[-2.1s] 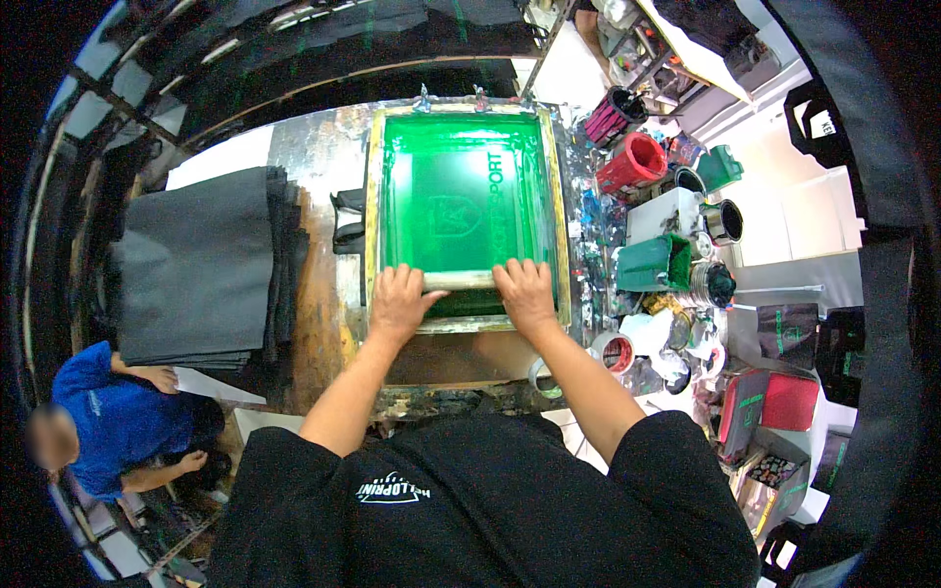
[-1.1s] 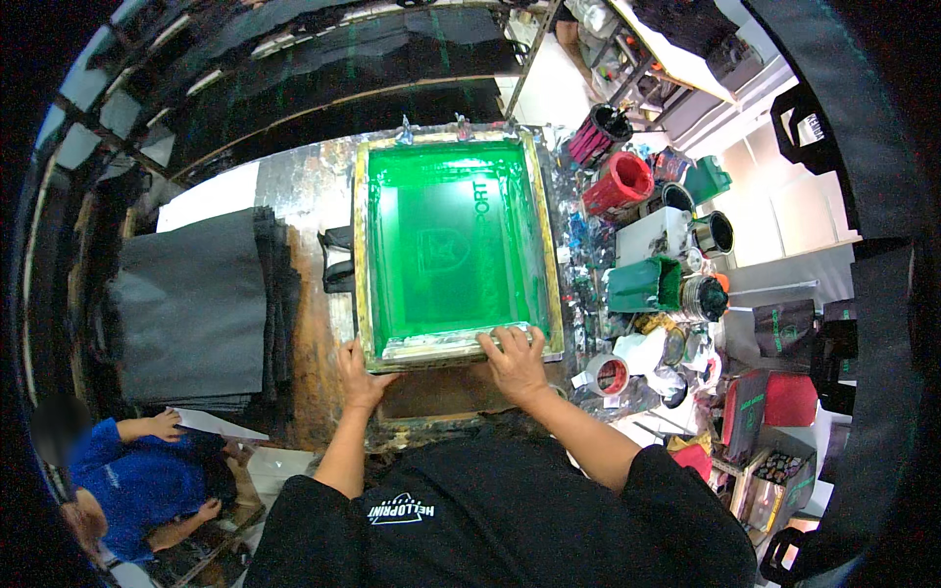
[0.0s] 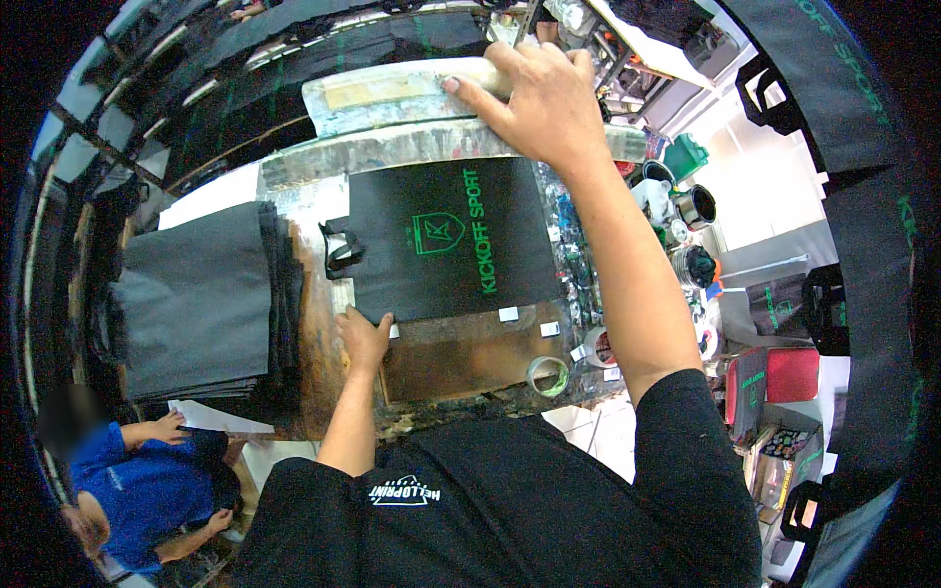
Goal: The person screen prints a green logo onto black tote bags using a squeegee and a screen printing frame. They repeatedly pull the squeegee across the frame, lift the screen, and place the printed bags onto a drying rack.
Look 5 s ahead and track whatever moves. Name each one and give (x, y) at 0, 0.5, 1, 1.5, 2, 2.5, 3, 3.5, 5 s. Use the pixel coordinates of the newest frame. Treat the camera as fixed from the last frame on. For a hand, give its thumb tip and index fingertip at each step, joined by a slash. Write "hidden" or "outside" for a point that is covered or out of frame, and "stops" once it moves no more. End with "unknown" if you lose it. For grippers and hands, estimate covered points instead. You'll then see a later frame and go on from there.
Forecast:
wooden squeegee: (434, 91) (424, 72) (443, 99) (432, 121) (423, 112) (419, 106) (433, 87) (421, 102) (433, 92)
black tote bag: (448, 240) (424, 236) (193, 308) (164, 381) (164, 381) (164, 381) (164, 381) (164, 381) hidden
black tote bag: (194, 298) (194, 298) (194, 298) (194, 298) (194, 298) (194, 298) (195, 307) (169, 304) (448, 238)
left hand: (386, 317)/(345, 305) (322, 246)/(310, 239) (129, 370)/(127, 365) (174, 457)/(182, 444) (421, 399)/(411, 395) (276, 351)/(246, 349) (277, 360)/(260, 358) (211, 326)/(209, 320) (516, 350)/(501, 292)
right hand: (450, 90)/(497, 71) (445, 66)/(490, 49) (470, 99)/(512, 84) (462, 124)/(501, 105) (454, 111)/(491, 92) (450, 105)/(484, 80) (481, 83)/(516, 71) (457, 97)/(493, 81) (449, 89)/(496, 71)

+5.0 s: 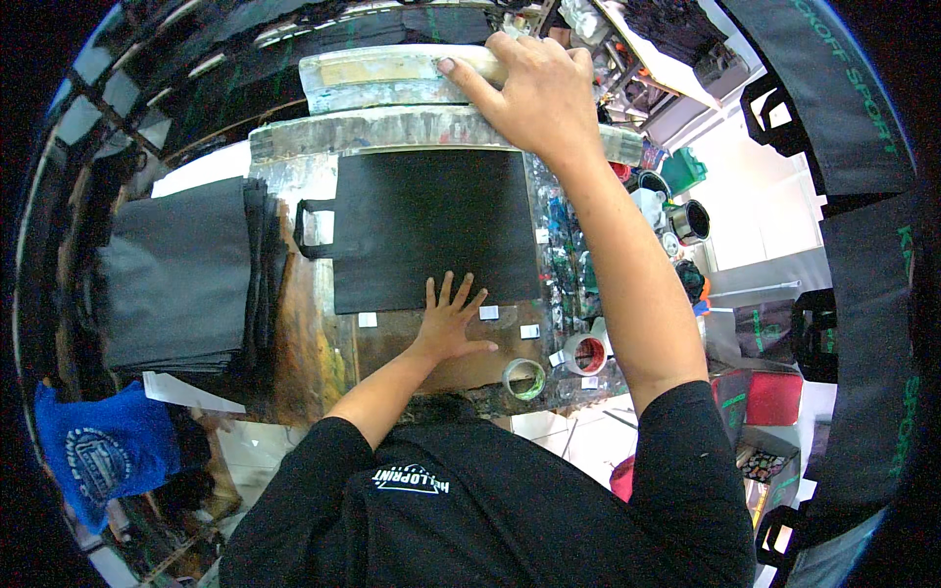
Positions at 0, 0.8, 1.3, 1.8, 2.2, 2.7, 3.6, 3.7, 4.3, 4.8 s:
wooden squeegee: (429, 76) (427, 238) (440, 295) (425, 195) (428, 145) (424, 142) (428, 270) (428, 290) (437, 316) (428, 284)
screen printing frame with green ink: (444, 132) (431, 203) (433, 222) (435, 228) (439, 237) (434, 225) (434, 225) (434, 225) (436, 227) (435, 214)
black tote bag: (435, 231) (315, 227) stops
left hand: (494, 349)/(483, 289) (258, 299)/(324, 266) (322, 321)/(359, 319) (320, 325)/(362, 327) (329, 326)/(371, 346) (408, 158)/(384, 135) (410, 282)/(384, 272) (412, 304)/(387, 294) (367, 351)/(338, 312) (355, 332)/(318, 298)
right hand: (445, 74)/(496, 61) (465, 257)/(475, 217) (480, 312)/(474, 281) (464, 206)/(457, 178) (457, 155)/(453, 121) (458, 149)/(451, 136) (469, 267)/(462, 259) (469, 289)/(462, 280) (471, 332)/(459, 311) (474, 298)/(469, 265)

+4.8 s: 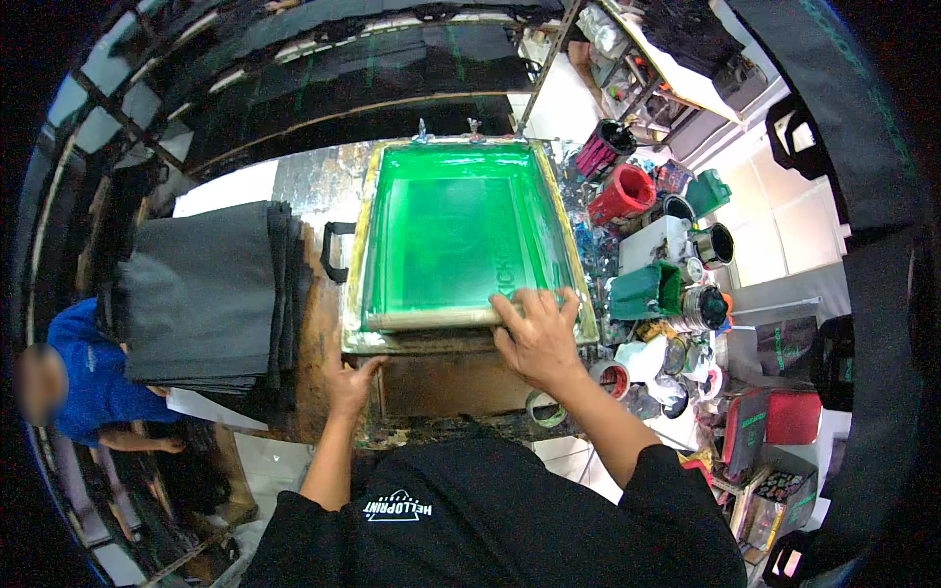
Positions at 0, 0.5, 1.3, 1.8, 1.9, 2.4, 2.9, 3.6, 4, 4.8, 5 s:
wooden squeegee: (456, 316) (454, 139) (450, 117) (441, 113) (436, 110) (452, 109) (449, 114) (454, 117) (449, 120) (457, 99) (459, 102)
screen printing frame with green ink: (463, 243) (469, 188) (461, 168) (448, 157) (445, 155) (459, 152) (460, 157) (466, 165) (464, 167) (470, 153) (472, 156)
black tote bag: (337, 250) (337, 250) (375, 268) (203, 311) (202, 317) (177, 449) (177, 449) (177, 449) (177, 449) hidden hidden
black tote bag: (201, 291) (201, 291) (201, 291) (201, 291) (201, 291) (201, 291) (191, 290) (209, 282) (383, 275) (458, 251) (462, 258)
left hand: (382, 357)/(346, 323) (379, 301)/(332, 275) (241, 248)/(244, 244) (135, 399)/(137, 395) (137, 419)/(145, 423) (298, 328)/(275, 319) (247, 320)/(244, 320) (284, 303)/(277, 294) (495, 289)/(484, 274) (498, 366)/(492, 305) (501, 376)/(497, 314)
right hand: (501, 330)/(497, 298) (472, 142)/(520, 124) (470, 118)/(517, 102) (483, 114)/(526, 101) (481, 113)/(522, 98) (489, 113)/(533, 102) (487, 121)/(528, 106) (484, 116)/(532, 113) (481, 116)/(526, 111) (472, 94)/(524, 82) (475, 95)/(525, 85)

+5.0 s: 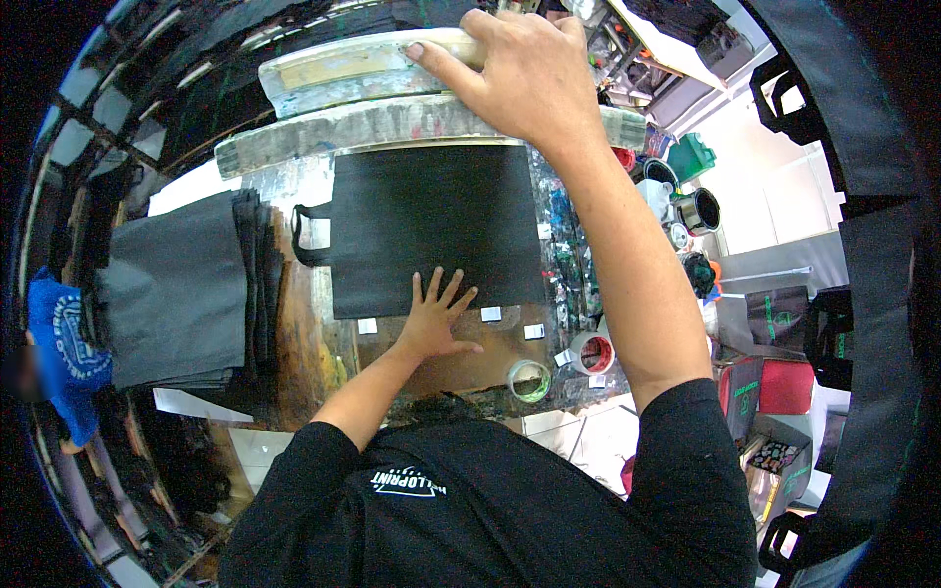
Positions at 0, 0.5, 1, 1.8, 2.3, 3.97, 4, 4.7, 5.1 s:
wooden squeegee: (404, 68) (398, 100) (430, 273) (417, 155) (416, 148) (436, 319) (437, 319) (418, 206) (395, 91)
screen printing frame with green ink: (426, 123) (417, 155) (424, 224) (434, 226) (424, 213) (429, 225) (431, 226) (426, 184) (421, 150)
black tote bag: (435, 232) (313, 235) (313, 235) (313, 235) (313, 235) (313, 235) (313, 235) (313, 235) (431, 237)
left hand: (480, 351)/(473, 287) (413, 300)/(396, 240) (311, 330)/(357, 323) (322, 335)/(366, 340) (375, 229)/(353, 219) (371, 355)/(342, 317) (370, 357)/(345, 318) (303, 272)/(267, 238) (360, 306)/(318, 291)
right hand: (418, 58)/(478, 44) (423, 100)/(478, 79) (477, 293)/(473, 255) (456, 166)/(449, 136) (456, 154)/(447, 127) (470, 335)/(460, 309) (470, 336)/(460, 310) (439, 217)/(478, 180) (417, 89)/(478, 72)

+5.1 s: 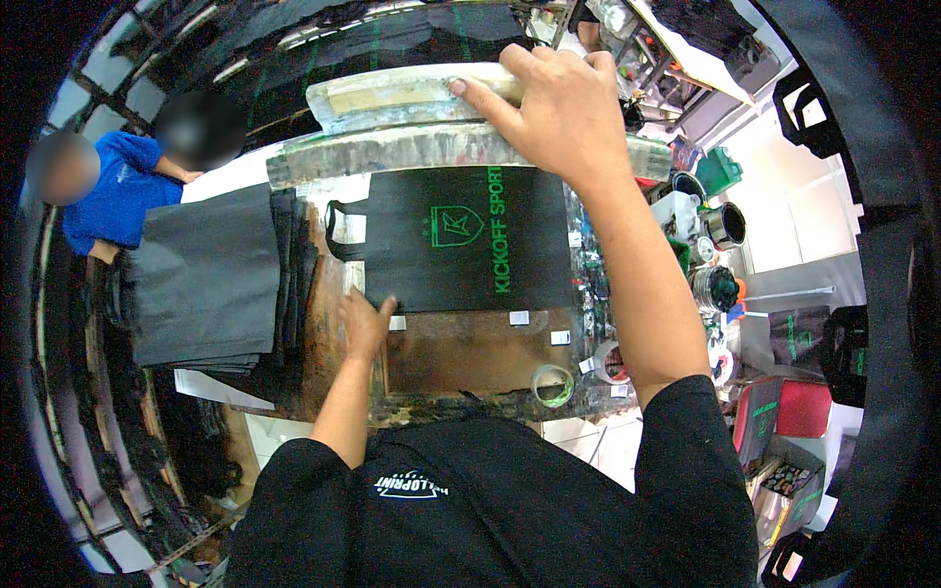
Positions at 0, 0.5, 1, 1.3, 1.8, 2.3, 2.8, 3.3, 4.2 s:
screen printing frame with green ink: (463, 150) (463, 135) (454, 139) (448, 132) (447, 132) (443, 136) (449, 132) (454, 141) (463, 141)
black tote bag: (465, 240) (450, 234) (223, 264) (80, 287) stops
black tote bag: (206, 276) (206, 276) (206, 276) (206, 276) (206, 276) (206, 276) (191, 271) (407, 252) (465, 234)
left hand: (390, 303)/(349, 286) (347, 246)/(340, 239) (140, 303)/(144, 310) (159, 345)/(154, 367) (265, 343)/(244, 346) (276, 330)/(247, 321) (246, 311)/(243, 300) (498, 324)/(490, 286) (511, 355)/(501, 293)

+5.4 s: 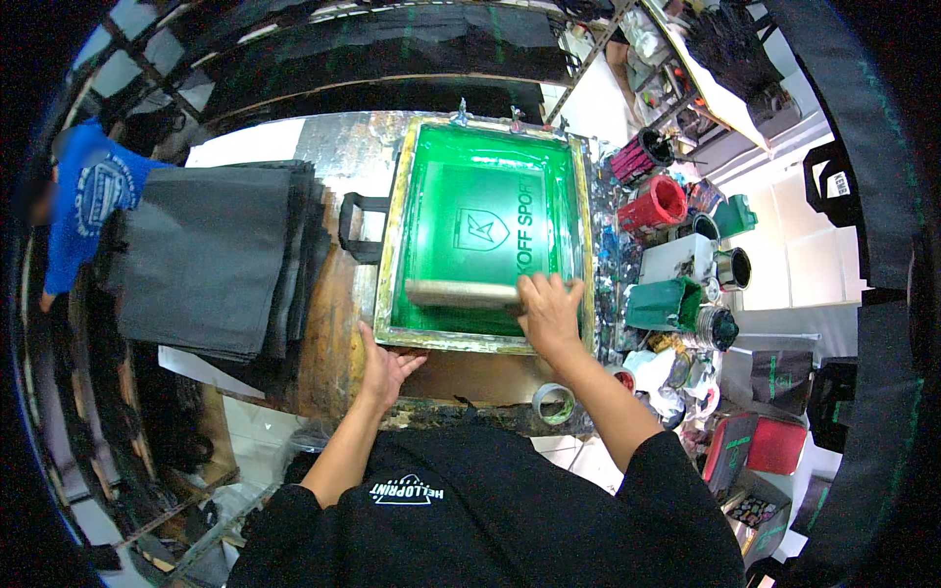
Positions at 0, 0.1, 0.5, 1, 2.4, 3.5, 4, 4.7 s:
wooden squeegee: (479, 297) (479, 266) (487, 153) (482, 157) (470, 304) (489, 294) (511, 125) (519, 94)
screen printing frame with green ink: (485, 235) (485, 235) (488, 245) (488, 234) (488, 234) (498, 223) (511, 176) (510, 147)
black tote bag: (365, 228) (365, 228) (365, 228) (365, 228) (365, 228) (365, 228) (482, 256) (443, 231)
left hand: (357, 321)/(396, 319) (356, 321)/(396, 323) (358, 327)/(397, 335) (442, 216)/(416, 199) (454, 315)/(427, 303) (396, 319)/(352, 273) (399, 306)/(354, 276) (329, 203)/(310, 183)
right hand: (521, 315)/(520, 284) (522, 285)/(519, 253) (516, 173)/(520, 142) (514, 174)/(512, 146) (514, 308)/(506, 294) (513, 317)/(543, 286) (540, 130)/(594, 132) (551, 95)/(593, 102)

